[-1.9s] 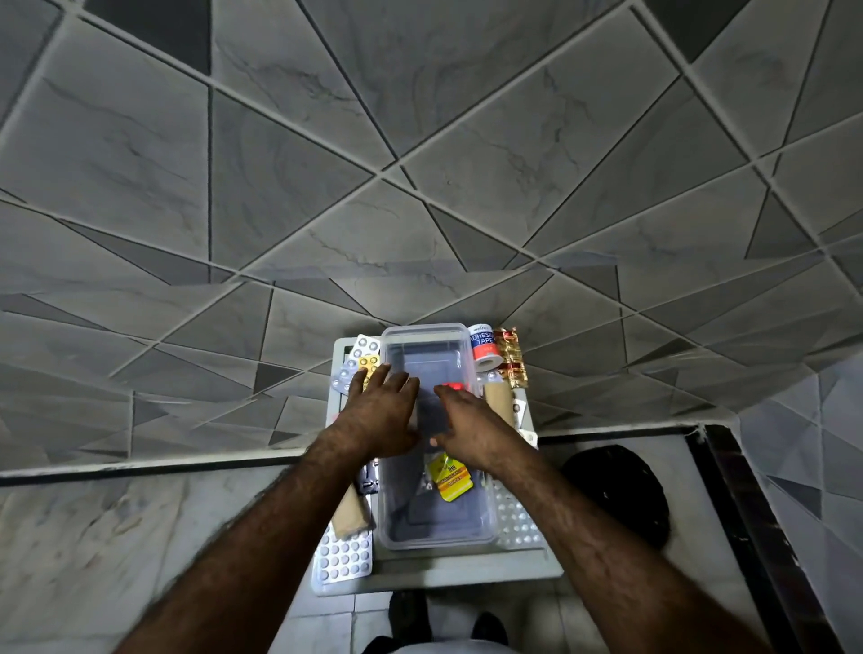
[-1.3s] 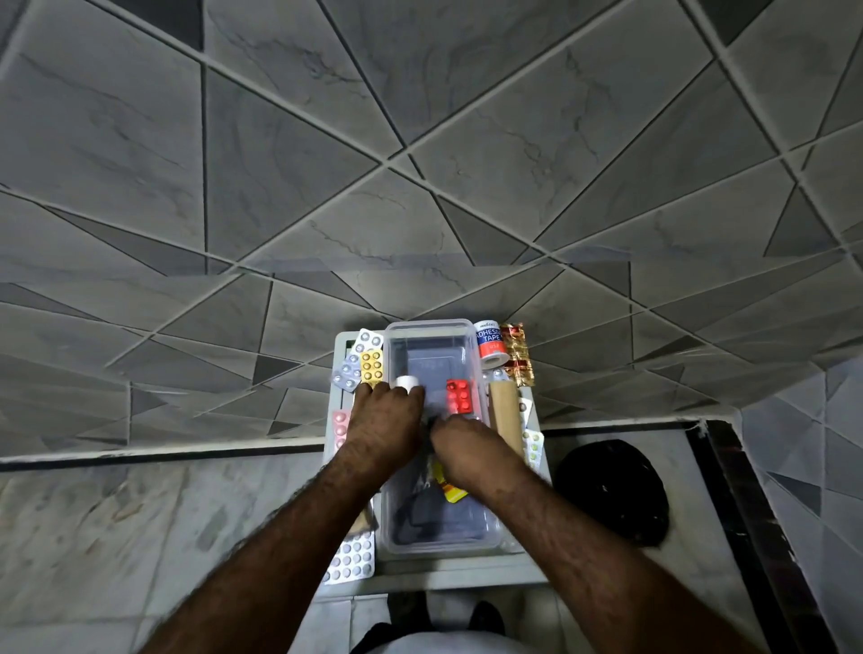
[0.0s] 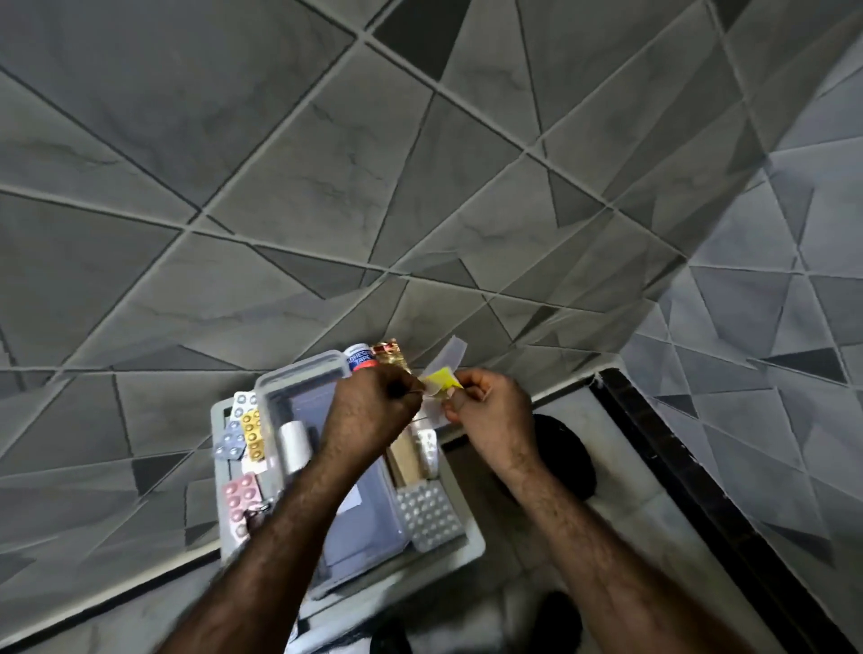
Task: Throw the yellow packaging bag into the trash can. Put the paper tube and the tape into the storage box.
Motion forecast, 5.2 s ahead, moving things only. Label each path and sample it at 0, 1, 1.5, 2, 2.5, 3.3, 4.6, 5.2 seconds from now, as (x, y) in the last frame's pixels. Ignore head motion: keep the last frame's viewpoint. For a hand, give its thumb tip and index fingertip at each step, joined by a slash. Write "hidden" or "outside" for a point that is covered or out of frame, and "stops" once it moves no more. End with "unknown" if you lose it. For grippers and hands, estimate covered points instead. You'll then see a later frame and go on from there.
clear packaging bag with yellow label: (440, 380) (595, 405) (568, 442) (543, 458) (545, 468) stops
left hand: (416, 393)/(421, 388) (614, 392)/(600, 393) (570, 427)/(564, 429) (550, 448)/(546, 450) (557, 453)/(557, 453) (622, 363)/(624, 355) (360, 468)/(352, 435) (297, 488)/(275, 457)
right hand: (444, 390)/(440, 373) (638, 395)/(629, 386) (602, 431)/(595, 429) (565, 445)/(562, 448) (574, 453)/(568, 451) (639, 376)/(633, 365) (397, 460)/(389, 443) (328, 465)/(322, 446)

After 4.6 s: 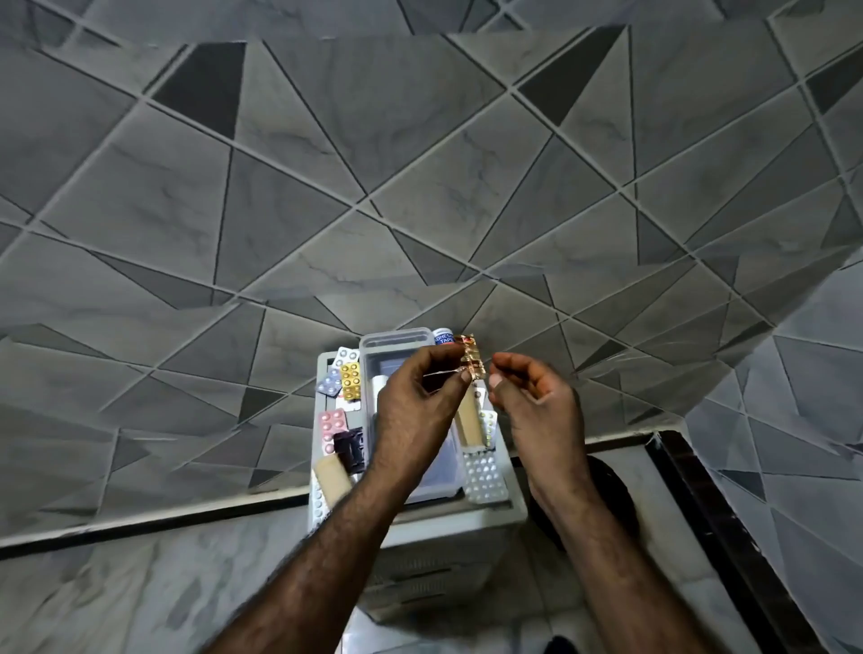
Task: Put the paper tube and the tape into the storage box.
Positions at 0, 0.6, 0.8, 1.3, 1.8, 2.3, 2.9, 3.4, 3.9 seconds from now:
long brown paper tube: (469, 421) (469, 421) (469, 421) (469, 421) (469, 421) (464, 402) (463, 402) (449, 398) (433, 443)
short tan roll: (332, 479) (332, 479) (332, 479) (332, 479) (338, 477) (344, 475) (340, 469) (381, 417) (392, 433)
left hand: (467, 372)/(464, 350) (412, 386)/(400, 363) (405, 386)/(396, 356) (416, 405)/(403, 380) (354, 439)/(353, 410) (356, 503)/(342, 449) (350, 492)/(339, 426) (388, 438)/(371, 361) (396, 453)/(381, 377)
right hand: (492, 375)/(491, 358) (434, 380)/(433, 363) (442, 372)/(441, 355) (471, 398)/(465, 382) (478, 412)/(475, 398) (464, 426)/(472, 409) (454, 425)/(473, 402) (437, 417)/(461, 382) (420, 428)/(444, 402)

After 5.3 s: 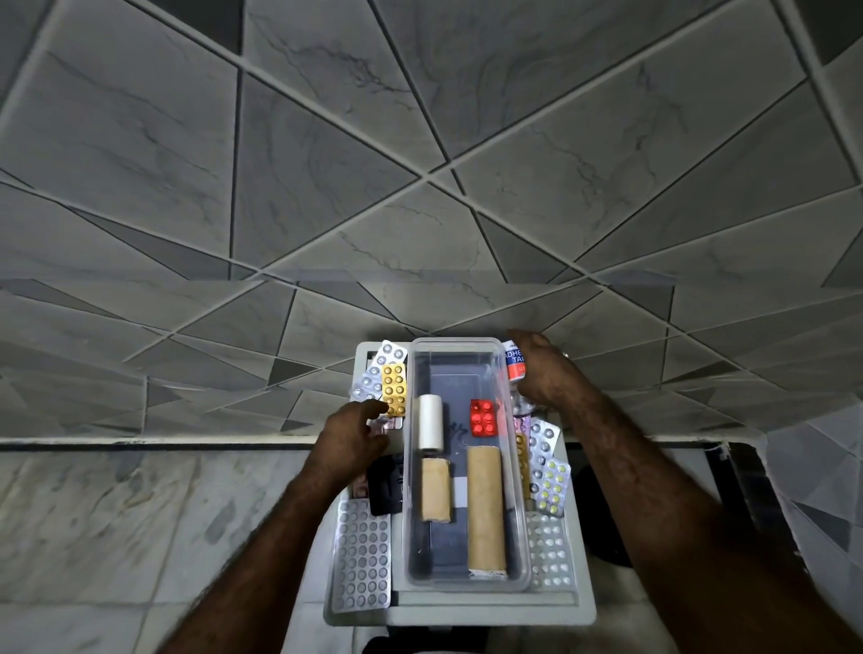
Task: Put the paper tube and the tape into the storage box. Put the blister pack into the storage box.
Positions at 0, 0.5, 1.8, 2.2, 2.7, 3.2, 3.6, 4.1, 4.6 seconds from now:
red and blue adhesive tape roll: (514, 360) (515, 355) (472, 377) stops
black medicine packet: (384, 484) (388, 486) (378, 404) (433, 354) (438, 373) stops
small silver blister pack: (520, 387) (520, 387) (520, 387) (520, 387) (520, 387) (520, 387) (520, 387) (520, 379) (522, 366)
left hand: (385, 436)/(386, 406) (397, 489)/(390, 447) (371, 388)/(370, 376) (432, 339)/(433, 328) (429, 354)/(429, 346) (382, 369)/(380, 359) (372, 419)/(361, 415) (392, 462)/(362, 433) (387, 445)/(362, 428)
right hand: (513, 380)/(507, 337) (517, 381)/(515, 336) (469, 402)/(472, 348) (492, 397)/(492, 349) (526, 391)/(534, 367) (530, 436)/(537, 418) (509, 399)/(538, 398) (511, 415)/(528, 417) (525, 405)/(531, 408)

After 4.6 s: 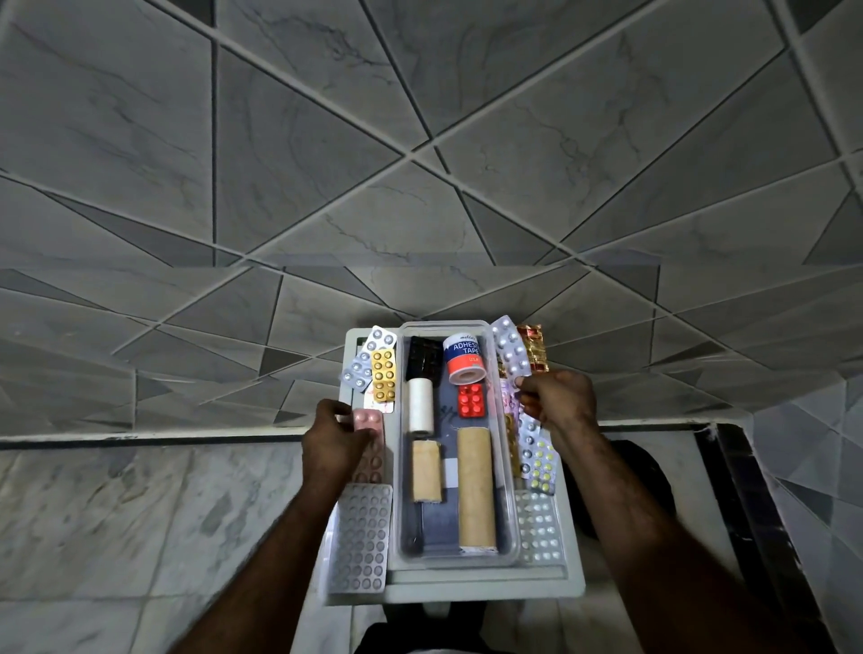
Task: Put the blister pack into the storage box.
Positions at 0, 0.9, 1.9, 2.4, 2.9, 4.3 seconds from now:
pink pill blister pack: (368, 445) (420, 407) (443, 405) stops
small silver blister pack: (511, 348) (470, 386) (475, 416) stops
narrow gold blister strip: (512, 448) (512, 448) (512, 448) (512, 448) (512, 432) (475, 464)
large silver blister pack with red-striped back: (360, 538) (360, 538) (360, 538) (360, 538) (372, 540) (382, 525)
left hand: (378, 429)/(352, 412) (437, 378)/(419, 374) (366, 409)/(356, 402) (390, 497)/(362, 470) (394, 506)/(363, 466) (393, 520)/(366, 482)
right hand: (514, 386)/(519, 389) (485, 421)/(496, 409) (542, 434)/(548, 424) (507, 445)/(519, 440) (507, 444)/(515, 458) (474, 459)/(479, 448)

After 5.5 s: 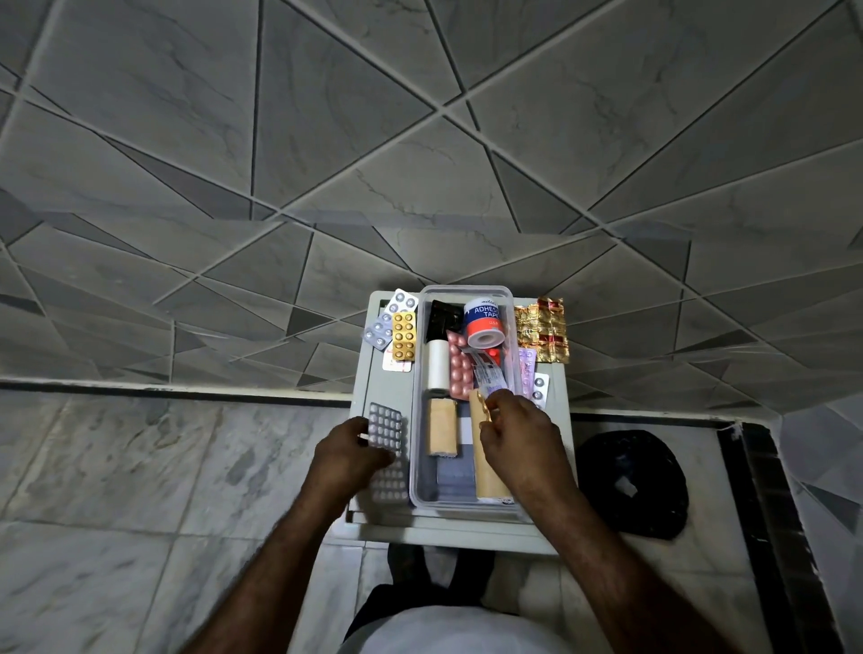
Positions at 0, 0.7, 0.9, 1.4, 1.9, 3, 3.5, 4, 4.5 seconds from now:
large silver blister pack with red-striped back: (386, 445) (461, 440) (476, 441) (463, 446) (457, 451) (445, 452) stops
yellow pill blister pack with teal back: (543, 436) (543, 436) (543, 436) (543, 436) (538, 434) (463, 403) stops
pink-purple medicine strip: (526, 369) (526, 369) (526, 369) (526, 369) (526, 369) (526, 369) (526, 369) (531, 373) (492, 361)
left hand: (390, 454)/(384, 433) (449, 426)/(444, 386) (507, 474)/(479, 408) (488, 461)/(462, 420) (452, 421)/(448, 405) (393, 388)/(392, 385) (399, 390)/(394, 387) (397, 380)/(393, 372) (400, 374)/(395, 367)
right hand: (488, 419)/(487, 397) (519, 406)/(521, 400) (520, 412)/(522, 408) (572, 437)/(573, 434) (530, 447)/(548, 442) (532, 370)/(529, 366) (516, 382)/(531, 369) (524, 353)/(535, 354) (498, 333)/(503, 331)

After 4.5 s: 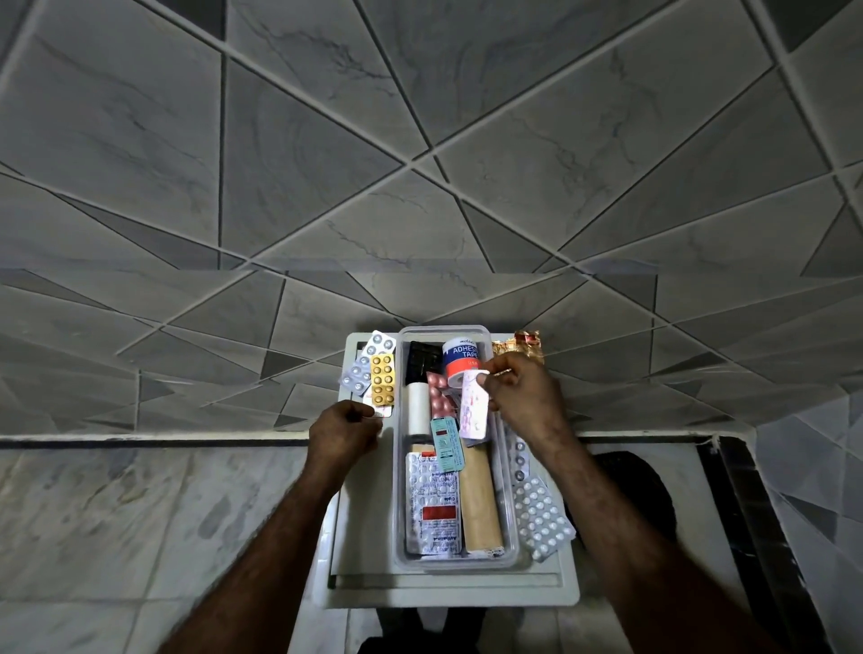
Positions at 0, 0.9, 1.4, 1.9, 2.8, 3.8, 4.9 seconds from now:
pink-purple medicine strip: (473, 405) (446, 428) (446, 428) (446, 428) (446, 428) (446, 428) hidden
wide silver blister pack of white pills: (543, 519) (526, 512) (542, 528) (468, 455) (446, 497) stops
long white blister strip: (520, 458) (520, 458) (520, 458) (520, 458) (520, 458) (512, 437) hidden
left hand: (381, 421)/(375, 413) (391, 423)/(387, 417) (390, 431)/(385, 426) (391, 435)/(387, 430) (376, 417)/(370, 412) (392, 385)/(368, 384) (450, 406)/(436, 377)
right hand: (478, 377)/(483, 375) (523, 536)/(525, 486) (532, 515)/(541, 503) (475, 451)/(475, 437) (528, 428)/(526, 425) (505, 441)/(524, 414) (465, 374)/(463, 354)

